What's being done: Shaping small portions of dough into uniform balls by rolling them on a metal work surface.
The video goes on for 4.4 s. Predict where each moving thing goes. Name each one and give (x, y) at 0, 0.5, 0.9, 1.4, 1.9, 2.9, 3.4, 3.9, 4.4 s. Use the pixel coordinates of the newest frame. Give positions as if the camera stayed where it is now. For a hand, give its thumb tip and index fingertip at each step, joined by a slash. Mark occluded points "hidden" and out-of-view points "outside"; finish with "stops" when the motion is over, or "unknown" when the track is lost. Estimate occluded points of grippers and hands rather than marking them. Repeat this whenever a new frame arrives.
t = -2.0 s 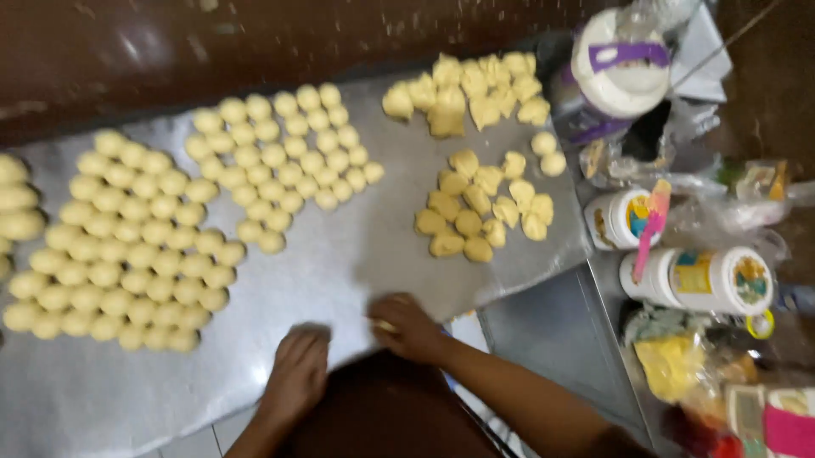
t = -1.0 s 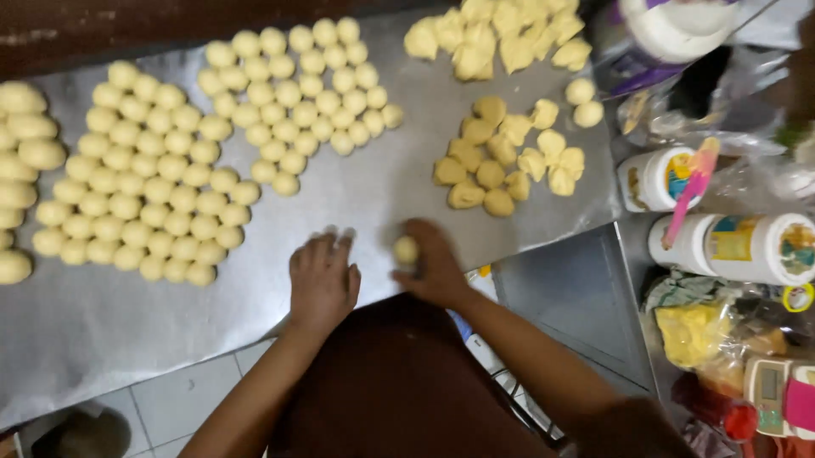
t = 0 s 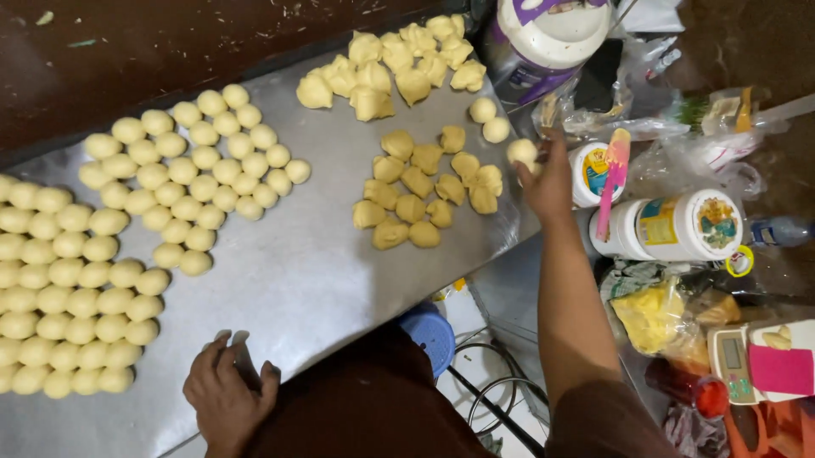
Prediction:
yellow dough portion: (467, 76) (467, 76) (467, 76) (475, 51) (489, 6) (185, 391) hidden hidden hidden
yellow dough portion: (456, 51) (456, 51) (456, 51) (456, 51) (456, 51) (440, 140) hidden hidden hidden
left hand: (266, 367)/(234, 343) (267, 361)/(234, 345) (254, 358)/(223, 347) (235, 361)/(212, 348) (254, 338)/(230, 314) (241, 381)/(237, 371) (287, 369)/(291, 356) (250, 378)/(246, 366) (271, 308)/(273, 306)
right hand: (516, 163)/(541, 131) (565, 170)/(560, 167) (539, 146)/(532, 138) (433, 86)/(427, 39) (504, 30)/outside (433, 157)/(443, 129) (303, 349)/(296, 336) (337, 300)/(335, 301) (280, 299)/(273, 280)

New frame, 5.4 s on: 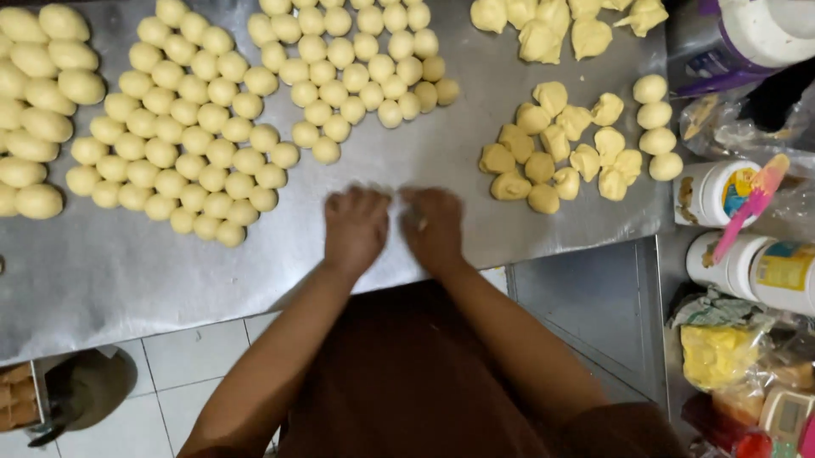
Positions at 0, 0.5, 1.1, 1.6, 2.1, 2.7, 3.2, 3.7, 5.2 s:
yellow dough portion: hidden (419, 231) (417, 228) (409, 228) (680, 214) hidden hidden (667, 216) (667, 216)
yellow dough portion: hidden (434, 241) (665, 187) stops
yellow dough portion: (643, 15) (643, 15) (643, 15) (643, 15) (643, 15) (643, 15) (649, 5) (516, 138) hidden
yellow dough portion: outside outside outside outside outside outside outside outside (442, 251)
left hand: (383, 214)/(389, 199) (418, 253)/(421, 206) (388, 259)/(374, 219) (356, 255)/(342, 225) (359, 247)/(346, 228) (364, 247)/(353, 227) (358, 246)/(347, 225) (476, 231)/(447, 174) (351, 293)/(343, 294)
right hand: (405, 216)/(404, 196) (423, 260)/(429, 221) (656, 185)/(693, 174) (420, 241)/(403, 228) (673, 218)/(698, 214) (694, 169)/(688, 155) (650, 25)/outside (514, 156)/(543, 124) (439, 261)/(426, 258)

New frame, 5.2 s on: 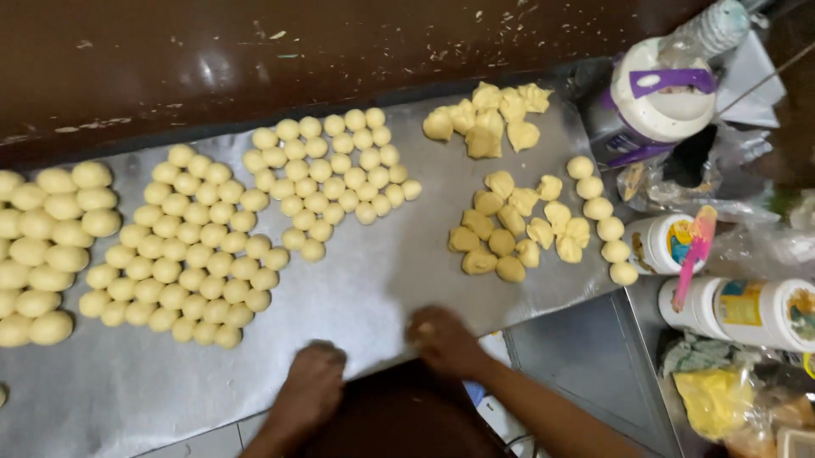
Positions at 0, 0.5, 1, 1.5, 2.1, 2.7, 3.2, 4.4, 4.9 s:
yellow dough portion: hidden hidden hidden hidden hidden (420, 298) (569, 129) stops
yellow dough portion: (424, 331) (409, 334) (396, 337) (427, 304) (417, 318) (439, 299) hidden (577, 147) (577, 147)
yellow dough portion: (522, 135) (522, 135) (522, 135) (522, 135) (522, 135) (522, 135) (522, 135) (368, 344) (340, 352)
yellow dough portion: (535, 98) (535, 98) (535, 98) (535, 98) (535, 98) (535, 98) (535, 98) (544, 90) (494, 251)
left hand: (342, 383)/(336, 385) (338, 303)/(334, 282) (373, 356)/(383, 338) (334, 325)/(331, 315) (366, 333)/(362, 302) (358, 356)/(335, 319) (363, 339)/(343, 316) (388, 354)/(365, 332) (345, 356)/(346, 331)
right hand: (421, 342)/(408, 340) (403, 281)/(393, 266) (383, 340)/(376, 327) (412, 299)/(417, 296) (409, 337)/(424, 297) (424, 305)/(413, 292) (560, 133)/(587, 121) (574, 91)/(553, 76) (494, 263)/(504, 237)

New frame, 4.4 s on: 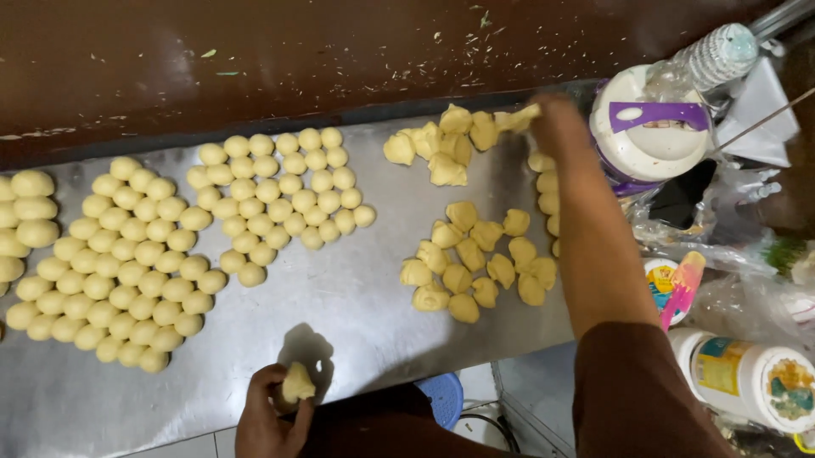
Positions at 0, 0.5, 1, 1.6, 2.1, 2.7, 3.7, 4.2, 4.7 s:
yellow dough portion: (297, 383) (265, 390) (252, 385) (252, 381) (251, 377) (251, 377) (251, 377) (251, 377) (240, 416)
yellow dough portion: (518, 118) (435, 296) (346, 407) (360, 384) (371, 367) (368, 373) (556, 127) (529, 146) (529, 146)
left hand: (309, 400)/(286, 376) (266, 397)/(268, 372) (260, 424)/(271, 406) (276, 345)/(277, 328) (231, 421)/(211, 401) (237, 408)/(215, 382) (252, 402)/(220, 375) (230, 406)/(211, 383) (241, 429)/(233, 375)
right hand: (549, 122)/(529, 104) (433, 310)/(450, 282) (333, 417)/(338, 399) (315, 339)/(321, 308) (360, 365)/(363, 366) (354, 370)/(349, 367) (557, 133)/(571, 124) (371, 271)/(370, 260) (232, 434)/(215, 408)

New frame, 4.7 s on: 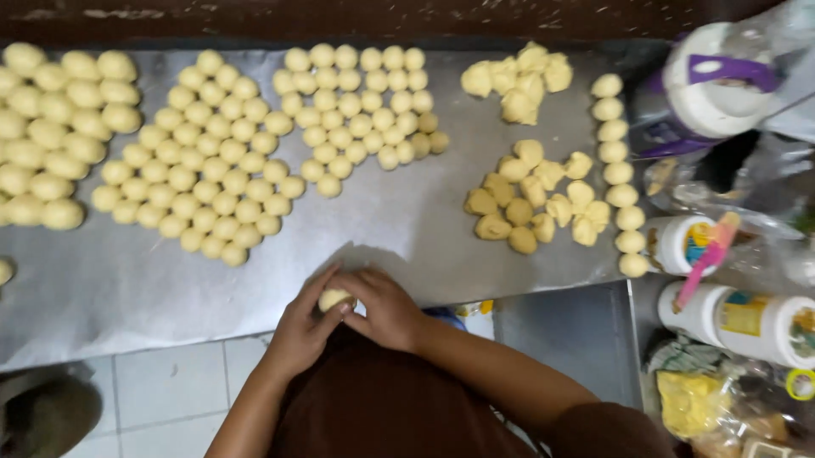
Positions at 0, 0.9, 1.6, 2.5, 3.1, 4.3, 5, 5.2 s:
yellow dough portion: (335, 300) (378, 298) hidden hidden hidden (458, 107) stops
small yellow dough ball: hidden hidden (448, 290) hidden hidden (468, 116) stops
yellow dough portion: (478, 80) (478, 80) (478, 80) (478, 80) (478, 80) (478, 80) (469, 169) (405, 268)
left hand: (346, 305)/(337, 259) (372, 300)/(384, 293) (342, 302)/(353, 303) (366, 247)/(366, 238) (353, 285)/(361, 278) (371, 271)/(364, 237) (373, 265)/(359, 238) (399, 248)/(413, 235)
right hand: (337, 309)/(324, 283) (398, 297)/(392, 292) (448, 293)/(441, 285) (414, 244)/(414, 224) (424, 267)/(420, 263) (454, 114)/(465, 98) (484, 181)/(478, 149) (395, 293)/(402, 244)

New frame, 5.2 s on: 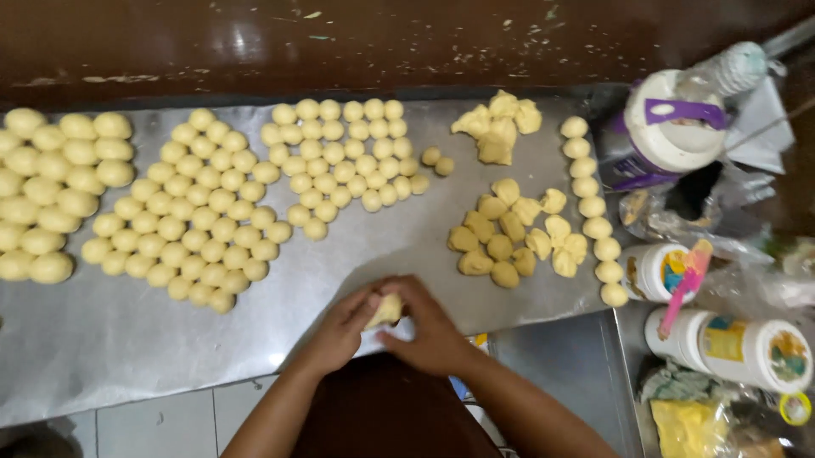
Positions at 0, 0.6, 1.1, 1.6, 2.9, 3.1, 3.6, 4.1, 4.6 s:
yellow dough portion: (385, 310) (360, 326) hidden hidden hidden (392, 303) (461, 132) (442, 142) (442, 142)
small yellow dough ball: hidden (390, 321) hidden hidden (406, 313) (407, 314) (472, 140) (456, 151) (456, 151)
rough yellow dough piece: (495, 148) (495, 148) (495, 148) (495, 148) (495, 148) (495, 148) (495, 148) (493, 140) (406, 316)
left hand: (377, 292)/(392, 278) (374, 314)/(366, 309) (330, 315)/(337, 296) (365, 312)/(368, 302) (368, 316)/(366, 282) (381, 325)/(379, 282) (344, 315)/(340, 287) (341, 315)/(339, 287) (395, 306)/(393, 277)
right hand: (374, 337)/(379, 289) (373, 326)/(379, 307) (405, 298)/(399, 286) (375, 302)/(378, 291) (421, 334)/(442, 299) (394, 329)/(395, 292) (462, 142)/(466, 127) (496, 153)/(499, 142) (397, 326)/(400, 306)

